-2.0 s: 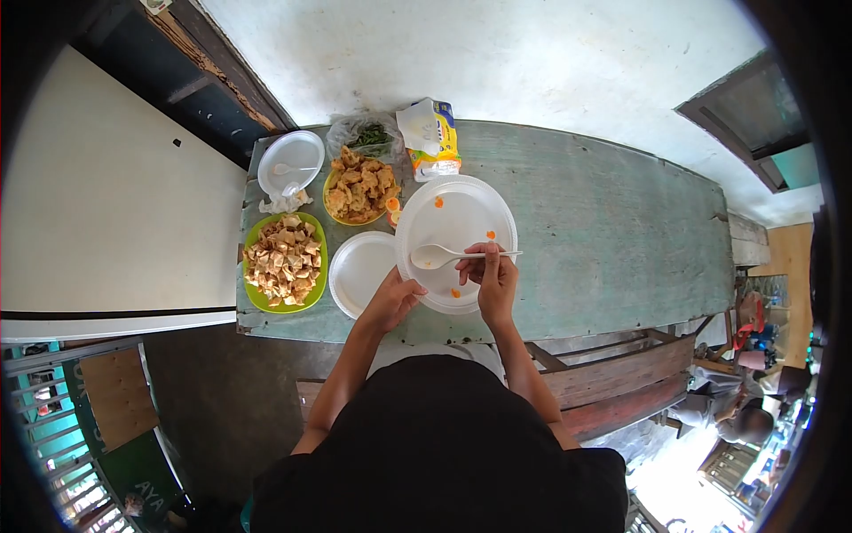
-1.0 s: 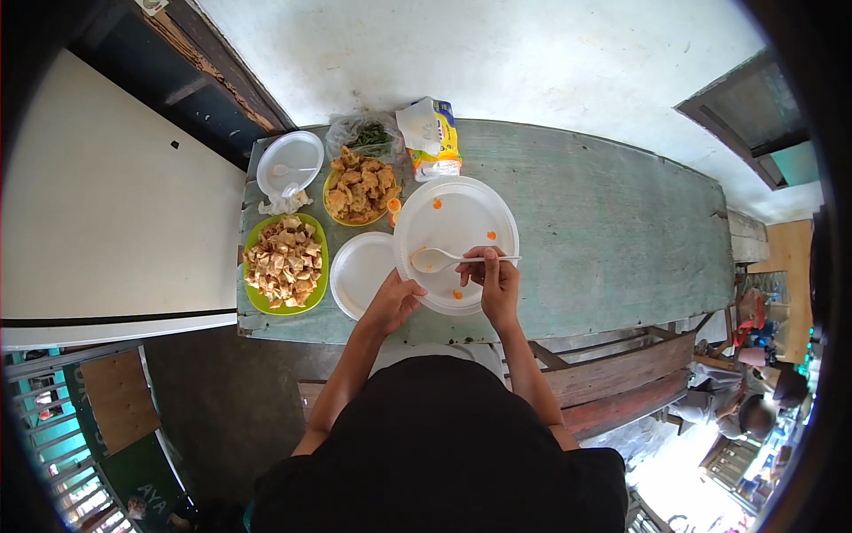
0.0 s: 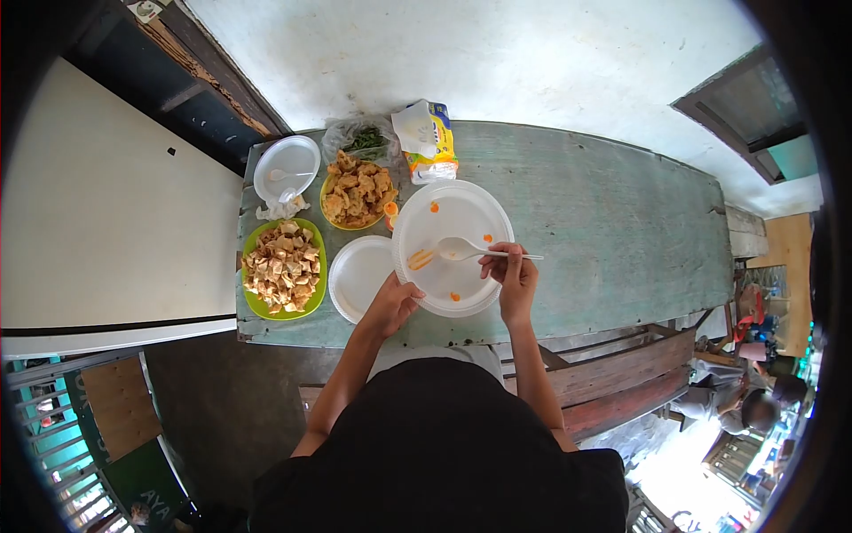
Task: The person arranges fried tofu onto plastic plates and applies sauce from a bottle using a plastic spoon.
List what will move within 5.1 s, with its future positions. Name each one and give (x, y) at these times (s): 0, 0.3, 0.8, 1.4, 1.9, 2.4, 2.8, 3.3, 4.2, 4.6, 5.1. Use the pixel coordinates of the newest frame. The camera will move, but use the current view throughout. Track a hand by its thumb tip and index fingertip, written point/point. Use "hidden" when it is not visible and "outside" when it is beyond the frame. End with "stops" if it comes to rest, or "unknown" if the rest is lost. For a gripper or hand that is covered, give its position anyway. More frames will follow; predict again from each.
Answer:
white plastic plate with orange sauce: (454, 248) (456, 246) (456, 246) (458, 246) (457, 245) (454, 246) (450, 245) (450, 235) stops
white plastic spoon: (489, 252) (465, 260) (464, 263) (461, 256) (468, 258) (477, 258) (497, 252) (508, 247) (460, 254) (480, 242) (473, 247)
left hand: (420, 291)/(425, 259) (422, 291)/(426, 259) (421, 291)/(428, 259) (423, 292)/(429, 258) (422, 289)/(429, 258) (421, 291)/(428, 258) (416, 285)/(424, 255) (414, 283)/(418, 244) (422, 294)/(428, 257) stops
right hand: (518, 246)/(492, 250) (495, 251)/(471, 257) (494, 252)/(470, 260) (489, 247)/(465, 255) (499, 249)/(473, 256) (509, 250)/(484, 254) (525, 249)/(501, 252) (539, 253)/(514, 248) (494, 243)/(465, 251) (510, 237)/(483, 241) (503, 240)/(478, 244)

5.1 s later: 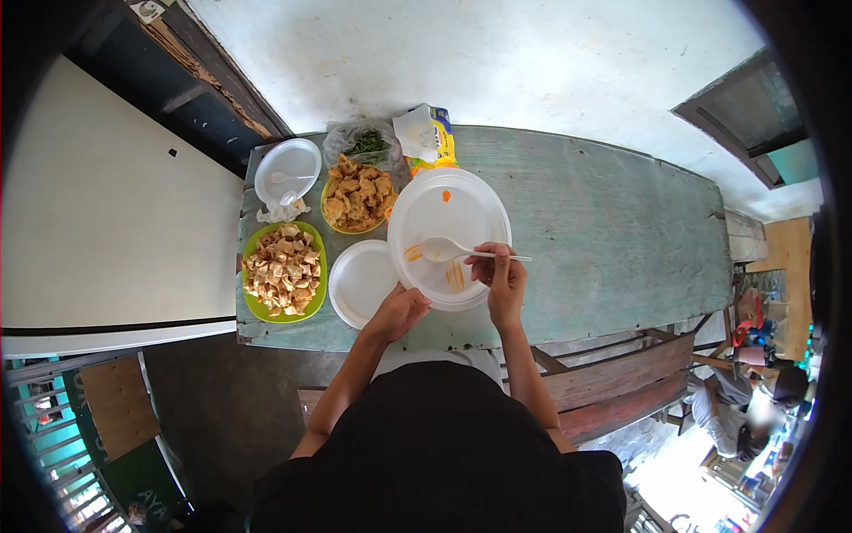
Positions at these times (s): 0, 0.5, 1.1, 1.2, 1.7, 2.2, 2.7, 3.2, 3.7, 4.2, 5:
white plastic spoon: (474, 253) (463, 254) (463, 255) (483, 248) (475, 248) (469, 253) (462, 255) (456, 257) (465, 258) (460, 257) (481, 240)
right hand: (504, 247)/(478, 250) (495, 247)/(469, 251) (495, 249)/(470, 253) (513, 245)/(488, 247) (504, 244)/(480, 246) (496, 248)/(471, 253) (488, 248)/(465, 253) (484, 248)/(461, 254) (498, 247)/(472, 254) (488, 247)/(464, 254) (505, 234)/(482, 238)

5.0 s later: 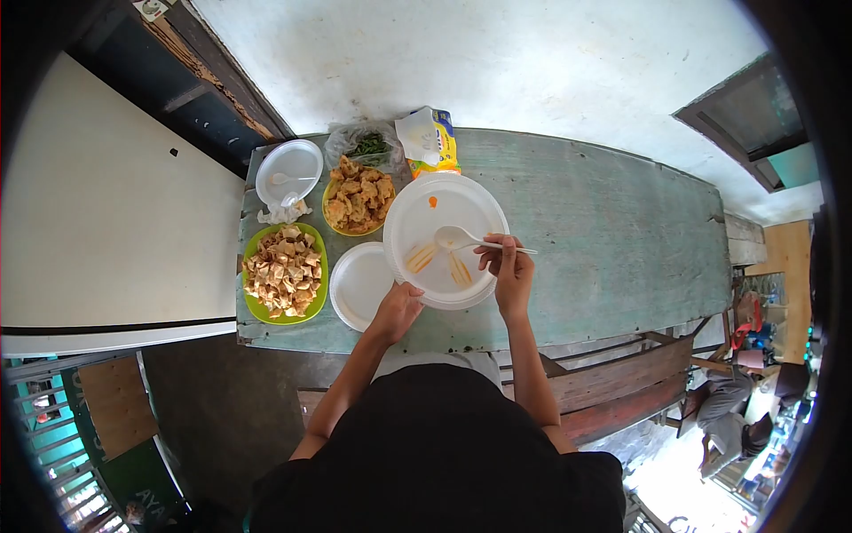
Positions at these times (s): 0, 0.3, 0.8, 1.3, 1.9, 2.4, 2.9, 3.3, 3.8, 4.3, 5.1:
white plastic spoon: (483, 244) (458, 263) (461, 264) (464, 263) (459, 263) (462, 264) (457, 260) (457, 260) (450, 264) (459, 264) (523, 239)
left hand: (423, 297)/(425, 264) (426, 300)/(425, 264) (426, 293)/(428, 276) (420, 290)/(430, 269) (414, 284)/(428, 265) (420, 296)/(423, 269) (426, 297)/(425, 283) (424, 299)/(427, 280) (403, 278)/(420, 258) (404, 278)/(420, 260) (395, 265)/(416, 256)
right hand: (508, 238)/(485, 242) (484, 254)/(461, 263) (488, 251)/(465, 262) (493, 250)/(470, 261) (484, 253)/(462, 262) (487, 254)/(466, 263) (480, 253)/(457, 261) (485, 250)/(462, 256) (477, 255)/(456, 262) (481, 257)/(463, 265) (551, 242)/(526, 239)

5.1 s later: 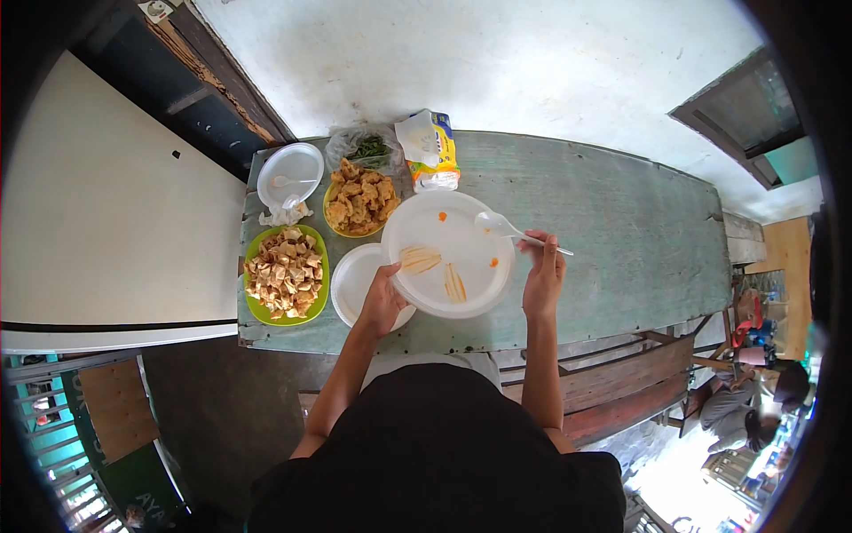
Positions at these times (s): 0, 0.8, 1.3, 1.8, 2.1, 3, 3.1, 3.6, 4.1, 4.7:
white plastic plate with orange sauce: (447, 255) (441, 230) (444, 248) (443, 249) (443, 248) (449, 250) (446, 247) (451, 248) stops
white plastic spoon: (522, 236) (498, 244) (451, 265) (479, 256) (487, 259) (482, 258) (490, 254) (475, 255) (461, 260) (464, 261)
left hand: (396, 263)/(416, 255) (391, 260)/(412, 240) (381, 250)/(409, 239) (382, 252)/(409, 240) (385, 251)/(411, 239) (394, 251)/(418, 244) (392, 249)/(417, 242) (397, 251)/(422, 244) stops
right hand: (550, 238)/(525, 236) (536, 245)/(505, 244) (473, 258)/(451, 264) (505, 249)/(481, 256) (512, 255)/(487, 260) (510, 253)/(486, 257) (517, 249)/(491, 254) (502, 248)/(477, 252) (490, 250)/(466, 257) (494, 251)/(470, 259)

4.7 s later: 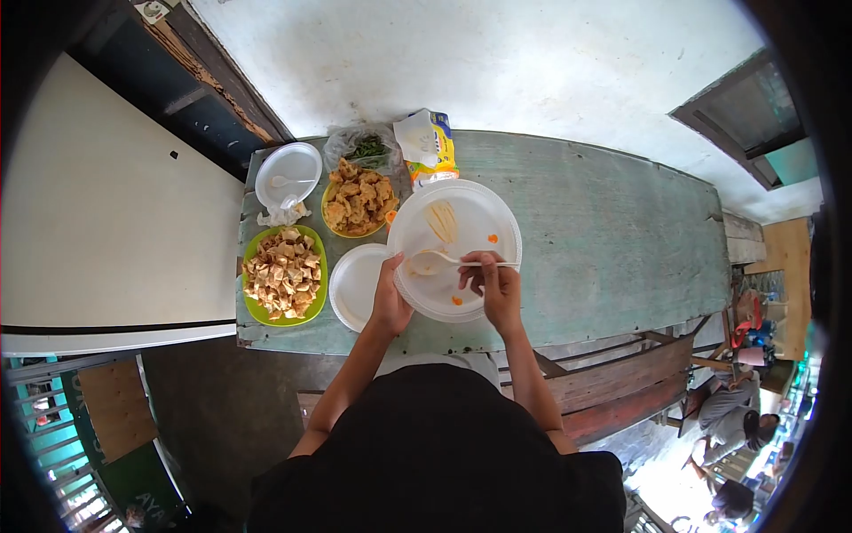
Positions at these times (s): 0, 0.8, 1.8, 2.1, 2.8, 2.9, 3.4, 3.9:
white plastic spoon: (462, 264) (461, 269) (523, 236) (518, 242) (484, 259) (471, 265) (460, 272) (457, 274)
right hand: (492, 254)/(469, 261) (491, 260)/(468, 267) (552, 240)/(530, 236) (544, 242)/(517, 243) (509, 252)/(484, 259) (500, 256)/(475, 263) (488, 261)/(464, 269) (481, 264)/(460, 274)

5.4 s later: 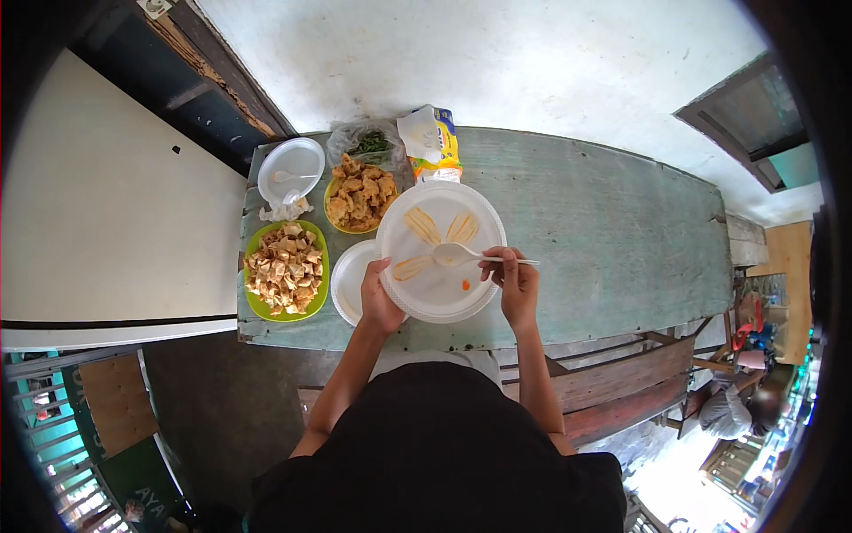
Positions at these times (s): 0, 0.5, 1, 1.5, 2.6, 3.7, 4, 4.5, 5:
white plastic plate with orange sauce: (442, 252) (442, 251) (445, 251) (446, 248) (446, 248) (445, 288) (444, 273) (441, 260) (445, 255)
white plastic spoon: (483, 259) (483, 255) (486, 254) (470, 266) (464, 265) (508, 242) (503, 243) (505, 245) (461, 272)
left hand: (385, 257)/(413, 242) (386, 258)/(412, 241) (389, 256)/(418, 242) (389, 253)/(417, 238) (385, 253)/(413, 238) (391, 249)/(421, 248) (365, 250)/(405, 240) (390, 259)/(418, 246) (383, 248)/(415, 234)
right hand: (510, 249)/(486, 255) (509, 249)/(484, 254) (513, 249)/(488, 253) (495, 258)/(471, 264) (492, 258)/(466, 264) (540, 235)/(513, 240) (533, 241)/(508, 241) (534, 251)/(511, 246) (487, 260)/(464, 271)

